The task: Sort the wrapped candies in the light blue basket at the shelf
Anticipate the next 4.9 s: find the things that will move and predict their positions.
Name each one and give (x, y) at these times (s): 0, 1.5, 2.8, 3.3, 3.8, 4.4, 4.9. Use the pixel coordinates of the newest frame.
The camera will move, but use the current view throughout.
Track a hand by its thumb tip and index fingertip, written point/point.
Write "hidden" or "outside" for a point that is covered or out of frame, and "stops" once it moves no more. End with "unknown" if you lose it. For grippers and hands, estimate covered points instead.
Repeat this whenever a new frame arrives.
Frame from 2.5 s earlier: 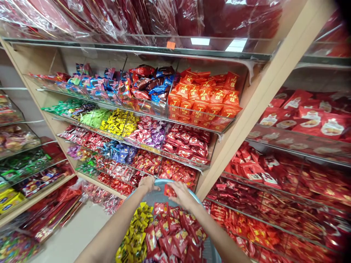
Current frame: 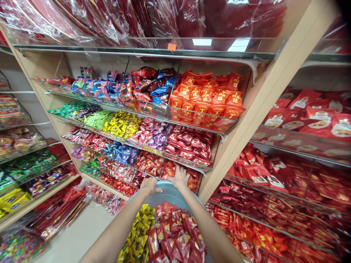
right hand: (169, 175)/(176, 166) (176, 183)/(172, 179) (171, 204)/(167, 197) (163, 207)/(161, 198) (188, 174)/(185, 167) (190, 173)/(187, 170) (174, 200)/(174, 199)

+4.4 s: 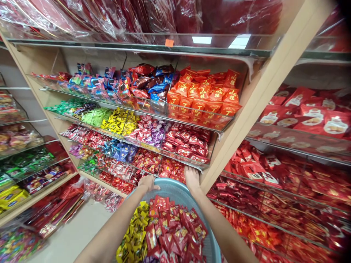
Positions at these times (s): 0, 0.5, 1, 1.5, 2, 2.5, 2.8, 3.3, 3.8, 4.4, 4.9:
right hand: (188, 171)/(185, 167) (172, 197)/(171, 196) (168, 196)/(169, 195) (185, 175)/(185, 169) (179, 179)/(180, 171) (157, 212)/(155, 198) (157, 210)/(157, 198) (188, 177)/(186, 170) (186, 176)/(185, 171) (183, 182)/(182, 170) (164, 205)/(158, 191)

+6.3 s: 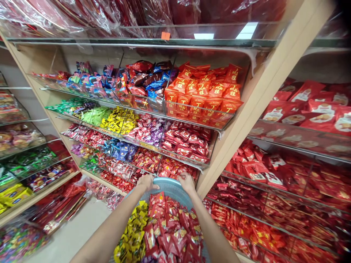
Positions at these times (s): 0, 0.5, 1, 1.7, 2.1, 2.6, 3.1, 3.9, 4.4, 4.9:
right hand: (179, 175)/(179, 175) (185, 175)/(183, 170) (183, 175)/(180, 171) (178, 171)/(178, 171) (176, 169)/(176, 170) (175, 169)/(176, 169) (180, 170)/(181, 170) (163, 187)/(164, 186) (166, 166)/(170, 170) (171, 164)/(177, 169)

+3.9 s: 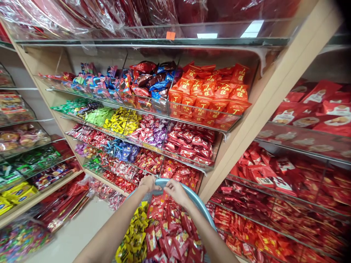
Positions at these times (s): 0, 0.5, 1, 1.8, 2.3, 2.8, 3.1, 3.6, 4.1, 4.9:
handful of red wrapped candies: hidden hidden (180, 176) (176, 181) (169, 198) (160, 198) hidden hidden hidden hidden
right hand: (165, 189)/(167, 188) (168, 167)/(172, 172) (174, 165)/(180, 171) (181, 178)/(183, 184) (173, 197)/(179, 202) (162, 199)/(165, 205) (174, 182)/(174, 188) (181, 181)/(185, 176) (183, 182)/(185, 177) (177, 198)/(178, 191)

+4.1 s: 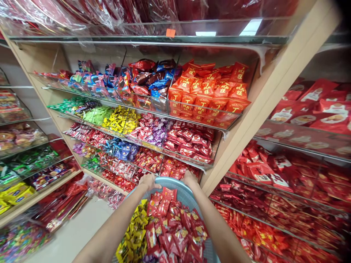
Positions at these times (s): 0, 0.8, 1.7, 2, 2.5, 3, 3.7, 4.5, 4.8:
handful of red wrapped candies: hidden hidden hidden hidden (186, 177) (175, 202) hidden hidden hidden
right hand: (182, 180)/(184, 175) (176, 196)/(178, 189) (181, 171)/(184, 166) (181, 173)/(184, 167) (184, 177)/(187, 172) (179, 210)/(177, 200) (178, 170)/(178, 156) (174, 167)/(174, 156) (176, 167)/(175, 157)

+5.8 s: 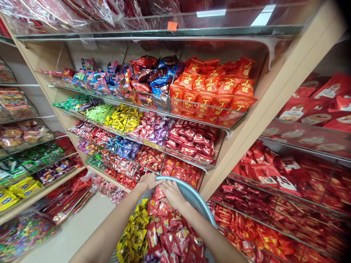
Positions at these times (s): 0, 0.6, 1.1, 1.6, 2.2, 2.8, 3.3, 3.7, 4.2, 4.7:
handful of red wrapped candies: hidden hidden hidden hidden (182, 173) (164, 195) (160, 198) hidden hidden hidden
right hand: (160, 201)/(158, 187) (169, 195)/(171, 184) (187, 163)/(184, 155) (181, 167)/(180, 158) (181, 169)/(180, 159) (165, 202)/(162, 188) (157, 219)/(154, 206) (164, 204)/(164, 191) (169, 181)/(168, 177) unknown

